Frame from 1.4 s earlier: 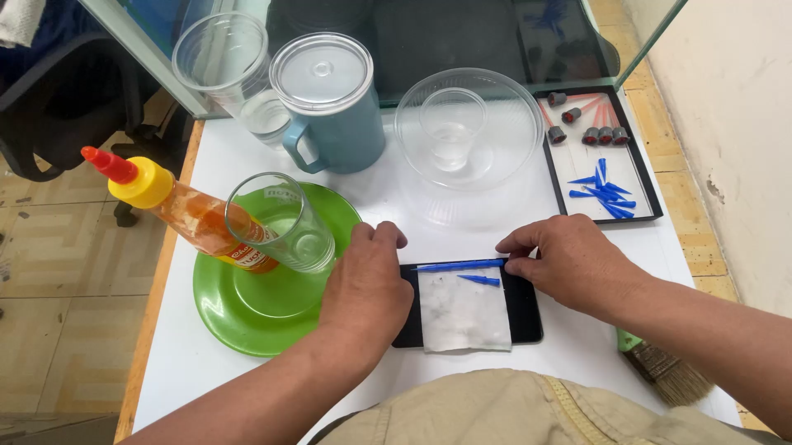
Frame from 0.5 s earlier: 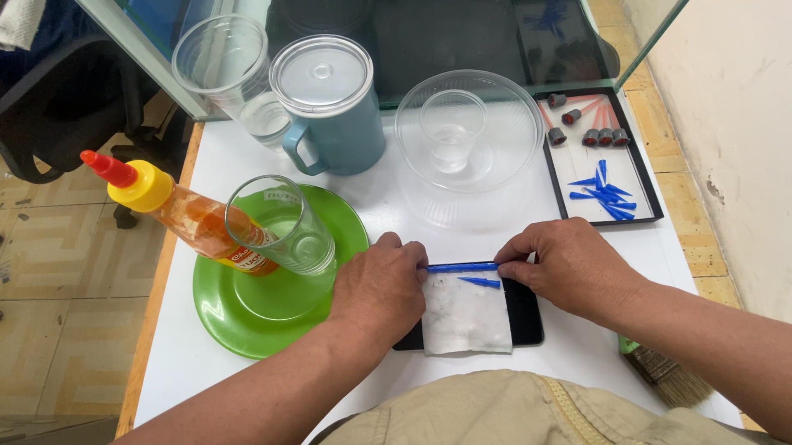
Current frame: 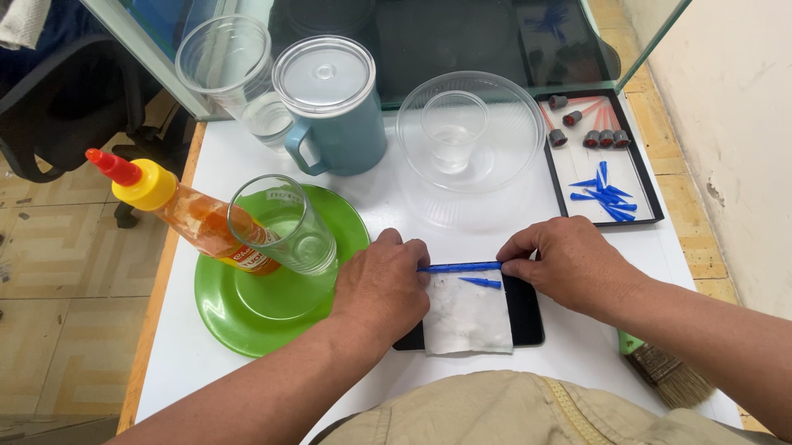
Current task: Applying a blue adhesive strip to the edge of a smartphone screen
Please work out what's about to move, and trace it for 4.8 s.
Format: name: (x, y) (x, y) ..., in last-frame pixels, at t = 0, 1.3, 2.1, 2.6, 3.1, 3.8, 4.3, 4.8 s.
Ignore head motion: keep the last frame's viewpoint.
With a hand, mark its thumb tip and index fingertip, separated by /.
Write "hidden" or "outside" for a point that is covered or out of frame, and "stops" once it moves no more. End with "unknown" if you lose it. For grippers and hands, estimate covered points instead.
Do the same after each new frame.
long blue strip: (460, 267) (497, 262) (489, 262) (494, 261) (491, 261) (463, 263) stops
stack of blue tapered tips: (481, 283) (496, 275) (492, 272) (493, 268) (491, 269) (484, 273) stops
left hand: (417, 275)/(421, 266) (464, 273)/(473, 269) (486, 276)/(471, 250) (491, 272)/(471, 253) (493, 272)/(470, 246) (408, 276)/(410, 267) stops
right hand: (515, 266)/(503, 256) (522, 264)/(494, 250) (526, 262)/(494, 252) (525, 261)/(494, 251) (528, 261)/(497, 251) (532, 261)/(496, 250) (530, 265)/(497, 251) (510, 279)/(495, 251)

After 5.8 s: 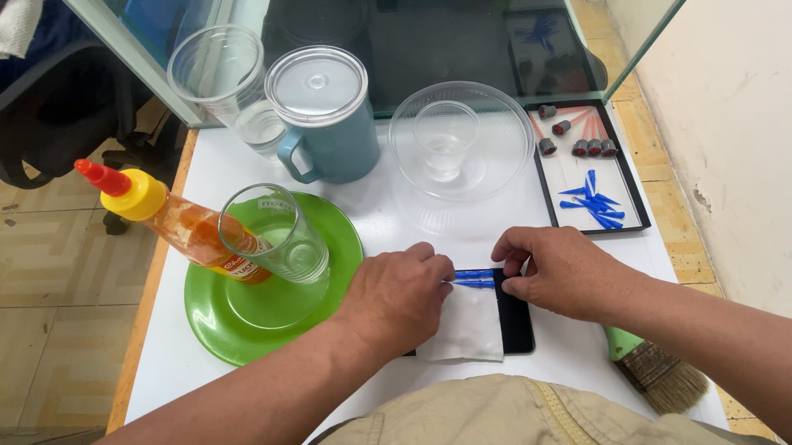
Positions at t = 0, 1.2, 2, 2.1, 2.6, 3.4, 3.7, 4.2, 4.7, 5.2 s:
stack of blue tapered tips: (475, 284) (486, 290) (485, 288) (485, 288) (477, 289) (493, 297) (490, 281) (489, 294) (505, 314) (492, 292)
small blue tapered tip: hidden hidden hidden hidden hidden hidden hidden (508, 296) (510, 320) hidden
left hand: (437, 285)/(439, 281) (456, 289)/(459, 284) (457, 287)/(456, 285) (457, 287)/(456, 285) (455, 299)/(447, 294) (452, 311)/(467, 310) (486, 287)/(483, 286) (475, 309)/(471, 307) (493, 336)/(490, 349) (483, 318)/(485, 311)
right hand: (511, 285)/(496, 261) (514, 286)/(499, 278) (513, 283)/(498, 275) (513, 280)/(500, 273) (604, 217)/(608, 217) (599, 219)/(610, 232) (593, 211)/(603, 219) (524, 297)/(515, 307) (508, 306)/(506, 292) (614, 233)/(620, 235)

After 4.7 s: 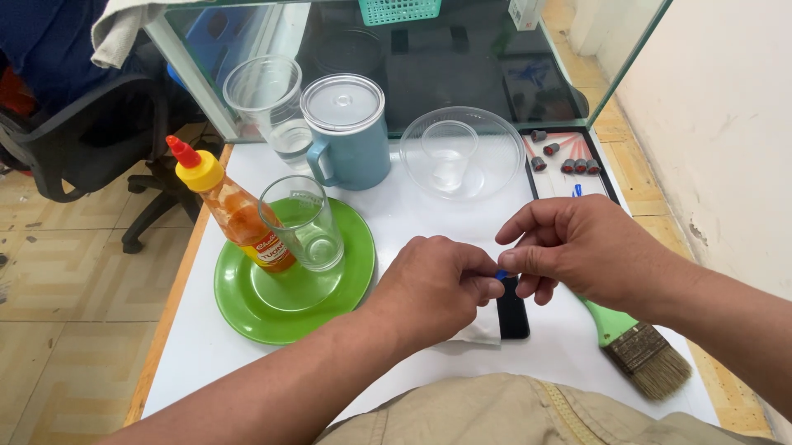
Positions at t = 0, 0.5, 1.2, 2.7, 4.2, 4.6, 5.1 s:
stack of blue tapered tips: (500, 274) (489, 257) (487, 258) (489, 250) (479, 246) (482, 265) (480, 307)
shallow black tray: (568, 171) (568, 171) (571, 187) (579, 187) stops
small blue tapered tip: hidden hidden hidden (505, 233) (502, 224) (494, 258) hidden
left hand: (489, 285)/(488, 299) (481, 274)/(483, 270) (481, 273)/(481, 271) (481, 267)/(483, 266) (467, 268)/(469, 267) (468, 280)/(470, 279) (458, 319)/(462, 315)
right hand: (502, 261)/(500, 252) (598, 227)/(604, 231) (602, 234)/(607, 224) (510, 233)/(507, 225) (512, 222)/(506, 224) (503, 259)/(499, 262) (504, 300)/(489, 299)

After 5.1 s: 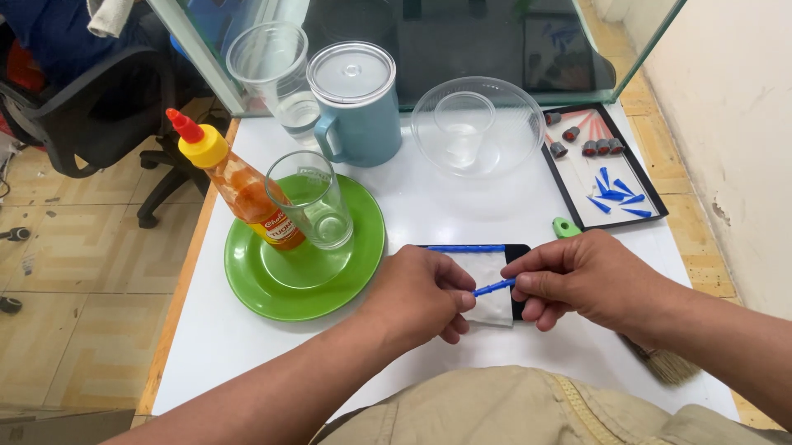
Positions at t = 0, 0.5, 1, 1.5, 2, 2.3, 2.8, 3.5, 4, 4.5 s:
stack of blue tapered tips: (493, 288) (490, 259) (490, 255) (484, 250) (473, 251) stops
left hand: (470, 301)/(474, 297) (465, 257)/(458, 253) (458, 253)/(459, 256) (454, 251)/(454, 242) (430, 255)/(425, 254) (434, 255)/(429, 257) (433, 259)/(423, 255) (436, 252)/(423, 258) (431, 244)/(423, 254) (439, 255)/(426, 260)
right hand: (519, 282)/(502, 280) (514, 265)/(505, 261) (514, 256)/(512, 245) (521, 255)/(524, 238) (521, 263)/(520, 245) (517, 261)/(521, 242) (519, 262)/(522, 241) (518, 259)/(523, 235) stops

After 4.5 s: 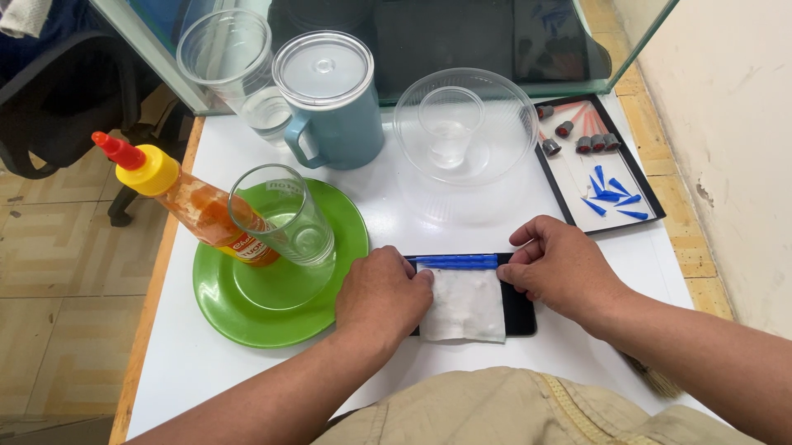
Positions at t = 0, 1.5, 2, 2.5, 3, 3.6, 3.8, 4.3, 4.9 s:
stack of blue tapered tips: (462, 266) (472, 277) (480, 292) (497, 314) (516, 325) (509, 323) (508, 323) (510, 323) (504, 302)
left hand: (425, 278)/(411, 282) (439, 286)/(444, 272) (439, 293)/(451, 276) (459, 297)/(480, 288) (484, 297)/(508, 293) (480, 296)/(506, 296) (480, 295)/(505, 295) (480, 303)/(511, 301) (449, 325)/(458, 310)
right hand: (509, 277)/(516, 247) (531, 279)/(518, 265) (515, 297)/(509, 282) (521, 341)/(522, 335) (533, 357)/(535, 354) (522, 357)/(525, 354) (518, 356)/(522, 353) (521, 356)/(524, 350) (522, 287)/(516, 283)

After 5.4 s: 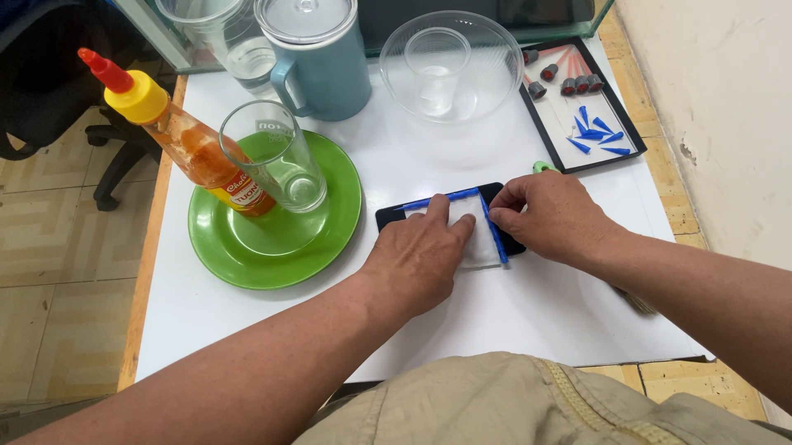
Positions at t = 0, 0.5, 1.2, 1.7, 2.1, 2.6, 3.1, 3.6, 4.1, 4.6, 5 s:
long blue strip: (442, 198) (442, 198) (462, 191) (466, 187) (464, 187) (461, 189) (461, 189) (439, 192) (446, 193) stops
black smartphone: (463, 234) (463, 234) (458, 230) (458, 227) (458, 227) stops
white cloth wipe: (476, 245) (476, 245) (463, 240) (462, 238) (461, 239) (460, 238) (460, 238) (450, 231) stops
left hand: (442, 254)/(463, 225) (446, 252)/(467, 218) (447, 198)/(442, 188) (449, 189)/(442, 185) (444, 191)/(437, 189) (441, 192)/(436, 190) (441, 192)/(437, 188) (371, 225)/(386, 185) (408, 204)/(402, 195) (405, 206)/(402, 200) (419, 209)/(415, 190)
right hand: (499, 211)/(496, 206) (499, 214)/(499, 211) (497, 208)/(497, 206) (496, 205)/(496, 203) (492, 200)/(494, 189) (503, 196)/(490, 181) (505, 201)/(492, 189) (515, 200)/(501, 191) (515, 200)/(502, 191) (511, 204)/(492, 181) (522, 244)/(487, 182)

